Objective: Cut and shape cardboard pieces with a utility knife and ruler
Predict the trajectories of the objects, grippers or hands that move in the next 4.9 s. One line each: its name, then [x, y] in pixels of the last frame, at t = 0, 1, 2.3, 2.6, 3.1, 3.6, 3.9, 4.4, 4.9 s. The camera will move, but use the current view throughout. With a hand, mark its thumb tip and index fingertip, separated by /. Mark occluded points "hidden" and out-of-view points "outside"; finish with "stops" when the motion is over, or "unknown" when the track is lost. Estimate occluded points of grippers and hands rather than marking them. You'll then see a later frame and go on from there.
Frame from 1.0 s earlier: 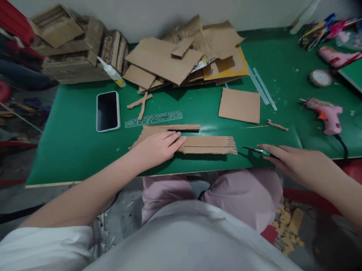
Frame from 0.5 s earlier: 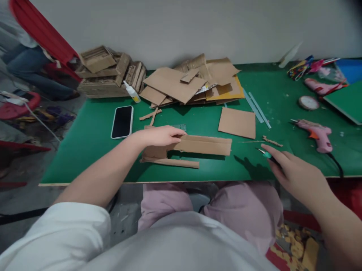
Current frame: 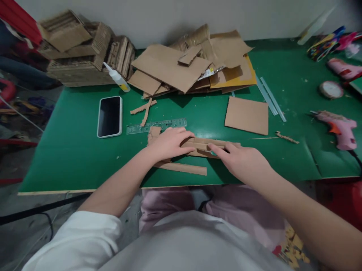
green and black utility knife: [218, 150] [216, 148] [267, 148] [246, 147] [240, 152] [241, 149] [238, 148] [279, 163] [273, 155]
left hand: [196, 149]/[195, 139] [196, 149]/[196, 138] [197, 150]/[197, 139] [196, 150]/[198, 139] [201, 145]/[201, 145] [202, 151]/[200, 150] [202, 151]/[200, 150] [200, 150]/[207, 131] [190, 153]/[186, 139]
right hand: [230, 155]/[212, 146] [228, 150]/[213, 142] [252, 153]/[252, 144] [239, 152]/[240, 151] [236, 154]/[237, 154] [233, 156]/[241, 158] [231, 155]/[242, 158] [266, 162]/[261, 154] [259, 157]/[259, 151]

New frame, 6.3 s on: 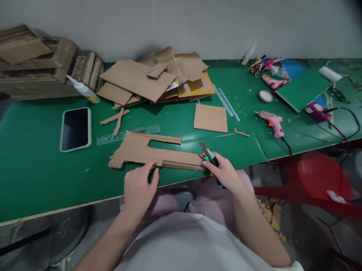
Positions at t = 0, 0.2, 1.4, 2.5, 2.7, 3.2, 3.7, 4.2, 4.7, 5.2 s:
notched cardboard cutout: [157, 155] [158, 152] [151, 150] [153, 153] [156, 155] [157, 154] [158, 154] stops
green and black utility knife: [212, 158] [211, 160] [303, 142] hidden hidden [291, 137] [244, 145] [183, 155] [178, 155] [178, 156]
left hand: [158, 169]/[158, 163] [162, 169]/[160, 161] [166, 159]/[163, 154] [153, 166]/[152, 158] [162, 168]/[164, 148] [165, 165]/[166, 149] stops
right hand: [204, 161]/[204, 158] [203, 163]/[202, 159] [296, 140]/[298, 136] unknown

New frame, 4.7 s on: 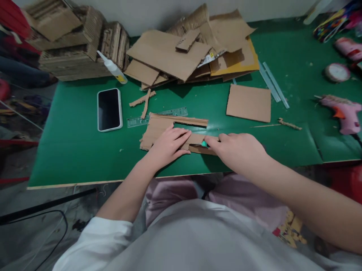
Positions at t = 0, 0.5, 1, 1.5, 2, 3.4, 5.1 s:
green and black utility knife: [208, 144] [207, 145] [210, 145] [215, 146] [224, 147] [272, 148] [228, 147]
right hand: [222, 147]/[212, 142] [223, 149]/[213, 145] [226, 149]/[215, 145] [233, 150]/[221, 146] [244, 152]/[229, 147] [271, 156]/[267, 144] [243, 150]/[231, 144]

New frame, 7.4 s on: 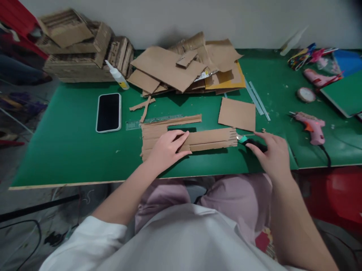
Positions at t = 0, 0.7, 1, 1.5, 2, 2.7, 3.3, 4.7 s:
notched cardboard cutout: [188, 139] [187, 146] stops
green and black utility knife: [253, 144] [222, 154] [210, 152] [205, 150] [212, 151] [245, 149] [224, 150] [242, 150]
left hand: [191, 152]/[190, 133] [191, 158]/[190, 142] stops
right hand: [247, 144]/[251, 135] [225, 160]/[223, 152] [211, 157]/[217, 151] [206, 155]/[211, 149] [218, 152]/[216, 148] [246, 152]/[251, 150] [225, 153]/[230, 149] [243, 152]/[248, 149]

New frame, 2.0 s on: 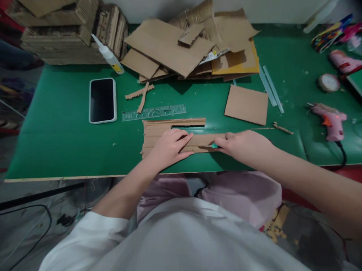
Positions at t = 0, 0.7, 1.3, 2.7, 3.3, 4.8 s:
notched cardboard cutout: [189, 140] [189, 140] [188, 141] [188, 141] [193, 130] [206, 139]
green and black utility knife: [217, 146] [254, 145] [231, 145] [251, 145] [259, 132] [299, 143]
left hand: [193, 152]/[193, 136] [193, 152]/[193, 136] [192, 152]/[193, 135] [190, 152]/[191, 135] [195, 143]/[194, 124] [208, 152]/[208, 129]
right hand: [224, 146]/[222, 142] [255, 147]/[259, 145] [232, 149]/[238, 144] [252, 147]/[256, 145] [249, 137]/[253, 128] [214, 149]/[217, 139]

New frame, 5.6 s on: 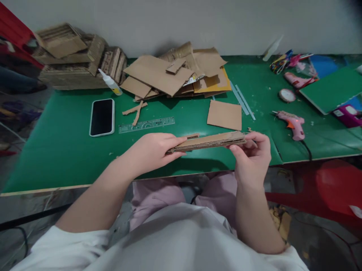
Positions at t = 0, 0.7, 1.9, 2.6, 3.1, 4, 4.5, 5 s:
notched cardboard cutout: [186, 144] [175, 140] [184, 144] [183, 146] stops
green and black utility knife: [246, 137] [243, 136] [237, 148] [203, 152] [202, 152] [202, 152] [202, 151] [219, 152]
left hand: [185, 154]/[189, 141] [184, 151]/[183, 134] [188, 156]/[189, 139] [188, 158]/[188, 144] stops
right hand: [228, 146]/[244, 140] [238, 142]/[237, 131] [223, 148]/[228, 146] [201, 154]/[209, 150] [199, 154]/[206, 150] [200, 155]/[207, 151] [200, 154]/[207, 151] [219, 154]/[223, 150]

